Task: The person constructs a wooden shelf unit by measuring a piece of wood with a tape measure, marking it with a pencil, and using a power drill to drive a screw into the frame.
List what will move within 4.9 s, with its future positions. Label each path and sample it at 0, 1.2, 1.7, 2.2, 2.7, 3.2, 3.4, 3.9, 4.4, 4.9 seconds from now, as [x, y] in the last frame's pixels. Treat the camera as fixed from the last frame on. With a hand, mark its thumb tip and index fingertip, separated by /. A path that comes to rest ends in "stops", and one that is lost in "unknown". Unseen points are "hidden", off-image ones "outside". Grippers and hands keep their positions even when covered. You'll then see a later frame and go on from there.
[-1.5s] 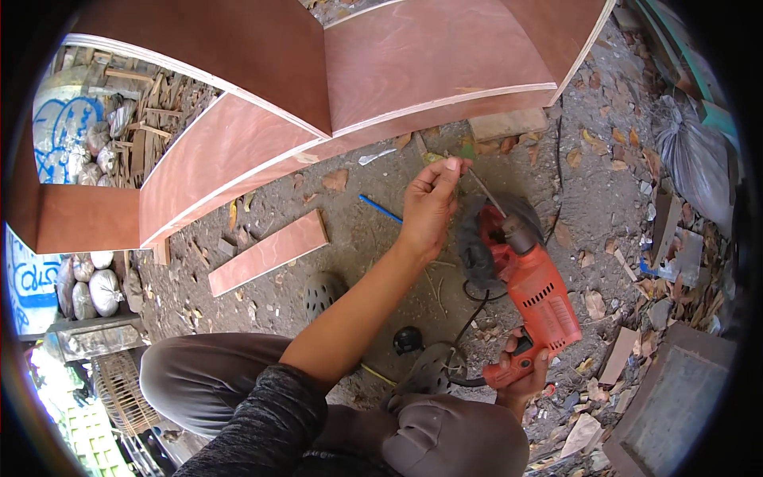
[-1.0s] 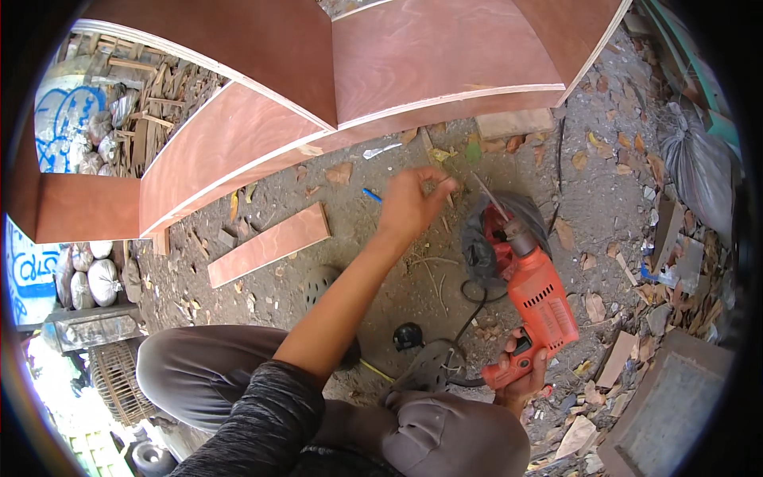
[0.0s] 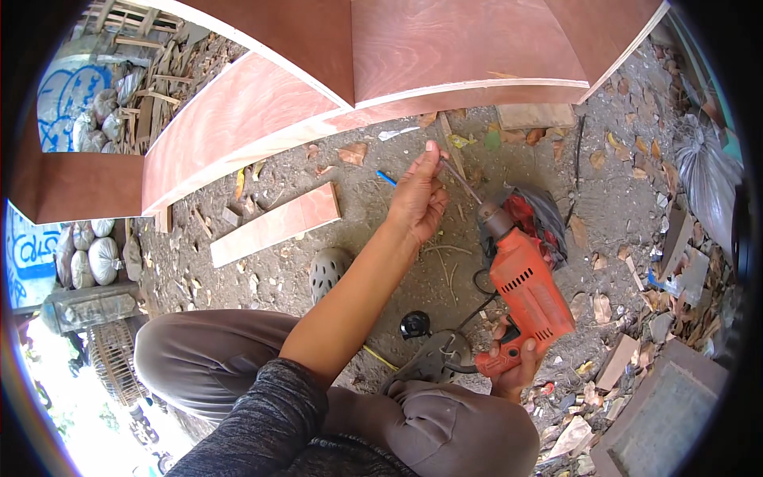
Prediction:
orange power drill: [526, 284] [487, 246] [474, 231] [474, 228] [466, 226] [466, 227] [464, 225] [463, 218] stops
small dark screw: [441, 160] [462, 103] [452, 103] [453, 100] [452, 101] [453, 100] [452, 100] [452, 99] [451, 99] hidden
left hand: [429, 143]/[437, 156] [463, 109]/[471, 117] [452, 109]/[461, 115] [455, 105]/[460, 111] [450, 122]/[456, 140] [483, 215]/[464, 211] [480, 209]/[464, 206] [478, 202]/[464, 199] [476, 195]/[461, 193] [477, 200]/[458, 190]
right hand: [533, 340]/[531, 307] [455, 296]/[473, 261] [451, 273]/[460, 245] [450, 269]/[460, 241] [446, 252]/[452, 239] [442, 254]/[446, 240] [440, 249]/[447, 234] [438, 244]/[444, 231] [436, 235]/[443, 222] [437, 248]/[449, 235]

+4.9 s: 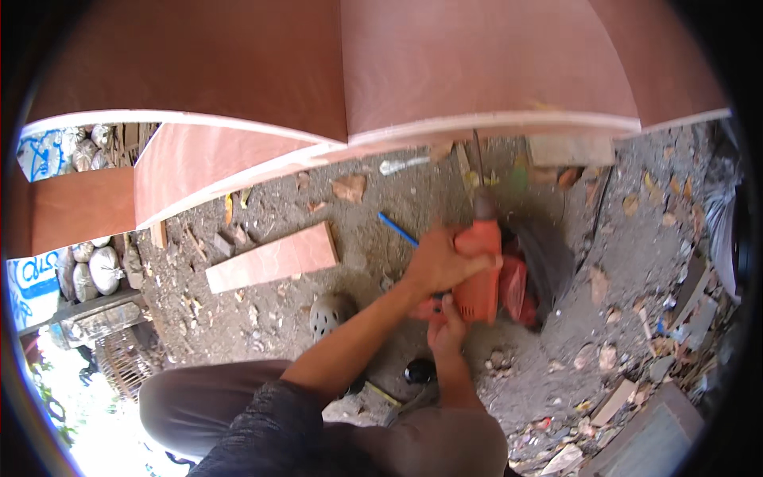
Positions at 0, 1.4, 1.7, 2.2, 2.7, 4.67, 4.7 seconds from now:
orange power drill: [478, 268] [489, 274] [491, 281] [493, 271] [491, 270] [483, 271] [483, 271]
left hand: [495, 263]/[473, 238] [507, 266]/[490, 245] [510, 272]/[488, 251] [510, 259]/[490, 243] [508, 259]/[489, 243] [498, 263]/[491, 243] [498, 263]/[491, 243]
right hand: [445, 299]/[459, 280] [457, 311]/[474, 286] [461, 315]/[474, 292] [461, 303]/[475, 280] [461, 302]/[472, 281] [455, 305]/[458, 285] [455, 305]/[459, 285]

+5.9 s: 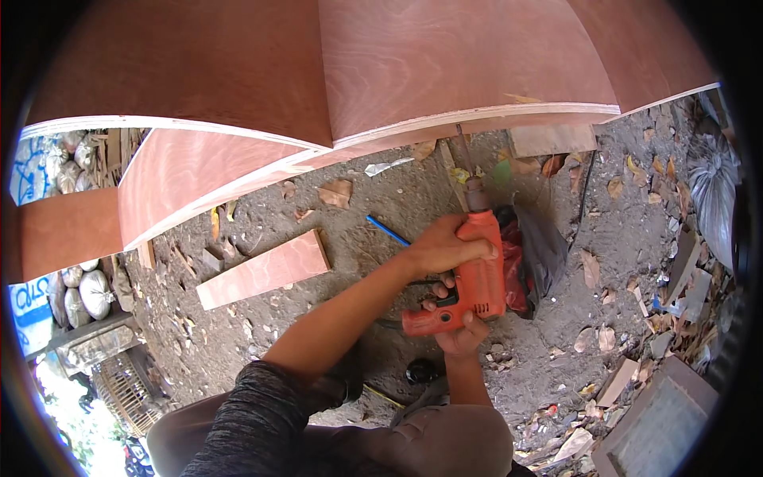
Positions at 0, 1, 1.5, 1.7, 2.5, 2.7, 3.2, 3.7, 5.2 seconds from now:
orange power drill: [479, 264] [475, 276] [478, 277] [478, 276] [480, 276] [479, 276] [481, 280] [483, 285] [461, 289]
left hand: [492, 253]/[484, 236] [487, 270]/[479, 245] [473, 190]/[463, 199] [452, 136]/[461, 155] [466, 136]/[471, 148] [469, 135]/[473, 142] [464, 140]/[472, 144] [461, 145]/[470, 147] [485, 271]/[456, 260]
right hand: [472, 313]/[462, 271] [455, 311]/[457, 289] [456, 313]/[460, 291] [456, 313]/[461, 288] [459, 312]/[463, 288] [459, 312]/[463, 287] [461, 317]/[468, 290] [460, 323]/[466, 296] [429, 317]/[443, 295]

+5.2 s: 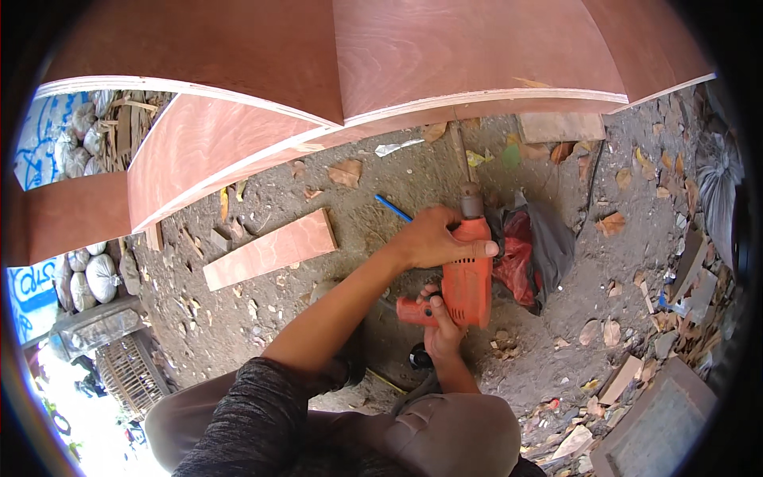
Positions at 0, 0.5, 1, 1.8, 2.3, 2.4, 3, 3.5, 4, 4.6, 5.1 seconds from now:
orange power drill: [467, 271] [464, 270] [468, 269] [468, 272] [468, 270] [467, 271] [462, 269] [454, 269] [485, 277] [485, 278] [478, 273]
left hand: [492, 252]/[464, 242] [461, 160]/[458, 168] [459, 113]/[465, 112] [461, 116]/[465, 116] [458, 114]/[462, 115] [458, 114]/[462, 115] [482, 255]/[466, 244] [464, 244]/[440, 244] [453, 121]/[454, 123] [453, 115]/[458, 120] [479, 207]/[480, 211]
right hand: [435, 299]/[449, 277] [432, 298]/[449, 278] [438, 299]/[452, 277] [439, 301]/[452, 279] [439, 300]/[453, 278] [439, 299]/[452, 277] [429, 297]/[443, 278] [431, 303]/[437, 282] [461, 312]/[469, 289] [465, 314]/[470, 289] [457, 310]/[462, 284]

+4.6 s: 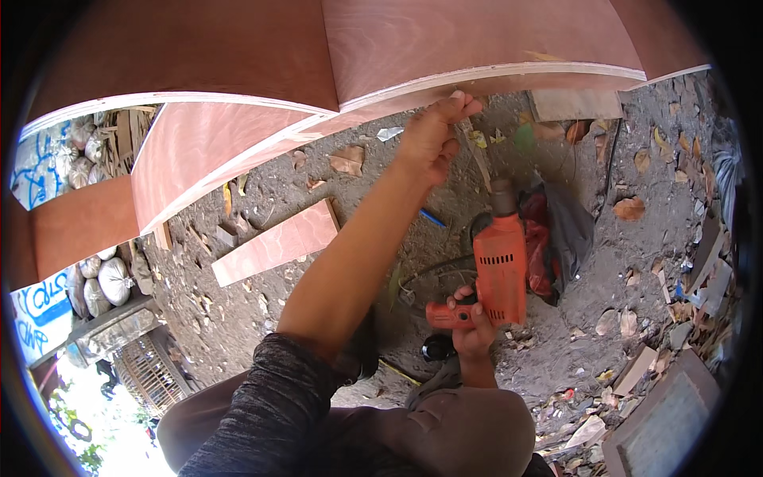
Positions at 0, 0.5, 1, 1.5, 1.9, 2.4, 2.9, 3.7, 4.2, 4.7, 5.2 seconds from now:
orange power drill: [500, 267] [492, 262] [493, 258] [491, 256] [491, 255] [484, 255] [484, 258] [487, 260] [484, 254] [484, 248] [482, 245]
left hand: [458, 93]/[465, 99] [491, 194]/[493, 196] [512, 238]/[493, 227] [508, 235]/[490, 224] [508, 235]/[489, 223] [502, 249]/[484, 225] [507, 252]/[484, 232] [503, 247]/[480, 228] [502, 240]/[478, 223] [500, 234]/[483, 217] [498, 230]/[483, 215]
right hand: [478, 306]/[484, 279] [470, 302]/[476, 274] [469, 297]/[474, 270] [468, 296]/[472, 270] [471, 299]/[472, 270] [463, 296]/[463, 269] [455, 300]/[460, 270] [461, 300]/[462, 275] [457, 295]/[462, 267] [456, 285]/[463, 258] [454, 281]/[460, 256]

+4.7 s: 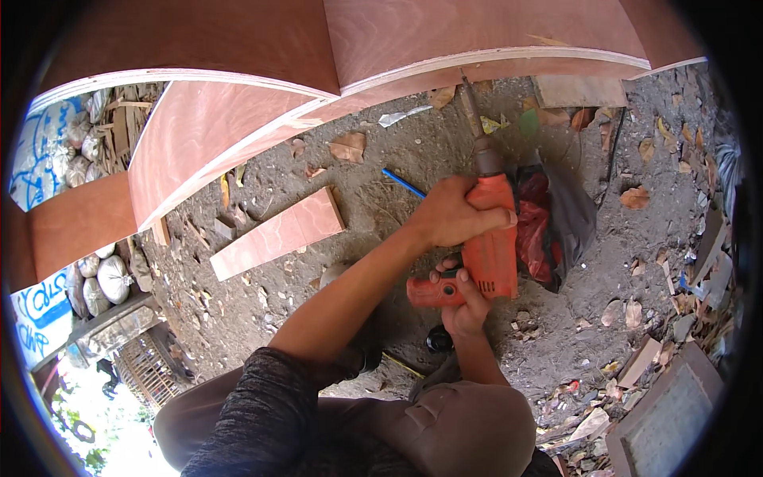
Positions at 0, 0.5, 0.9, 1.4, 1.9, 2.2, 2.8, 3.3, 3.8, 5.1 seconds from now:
orange power drill: [490, 235] [488, 232] [487, 227] [487, 223] [490, 222] [489, 222] [516, 268] [506, 244] [513, 274] [532, 352]
left hand: [507, 220]/[488, 204] [506, 217]/[488, 202] [504, 212]/[486, 196] [503, 204]/[486, 190] [504, 200]/[490, 189] [503, 194]/[488, 186] [455, 107]/[443, 91] [436, 71]/[448, 62] [451, 206]/[454, 195] [243, 246]/[261, 237]
right hand: [462, 274]/[469, 246] [460, 269]/[466, 244] [459, 264]/[462, 241] [458, 257]/[468, 233] [461, 256]/[468, 227] [461, 255]/[467, 230] [489, 308]/[497, 279] [479, 286]/[490, 256] [487, 320]/[494, 285] [498, 405]/[496, 362]

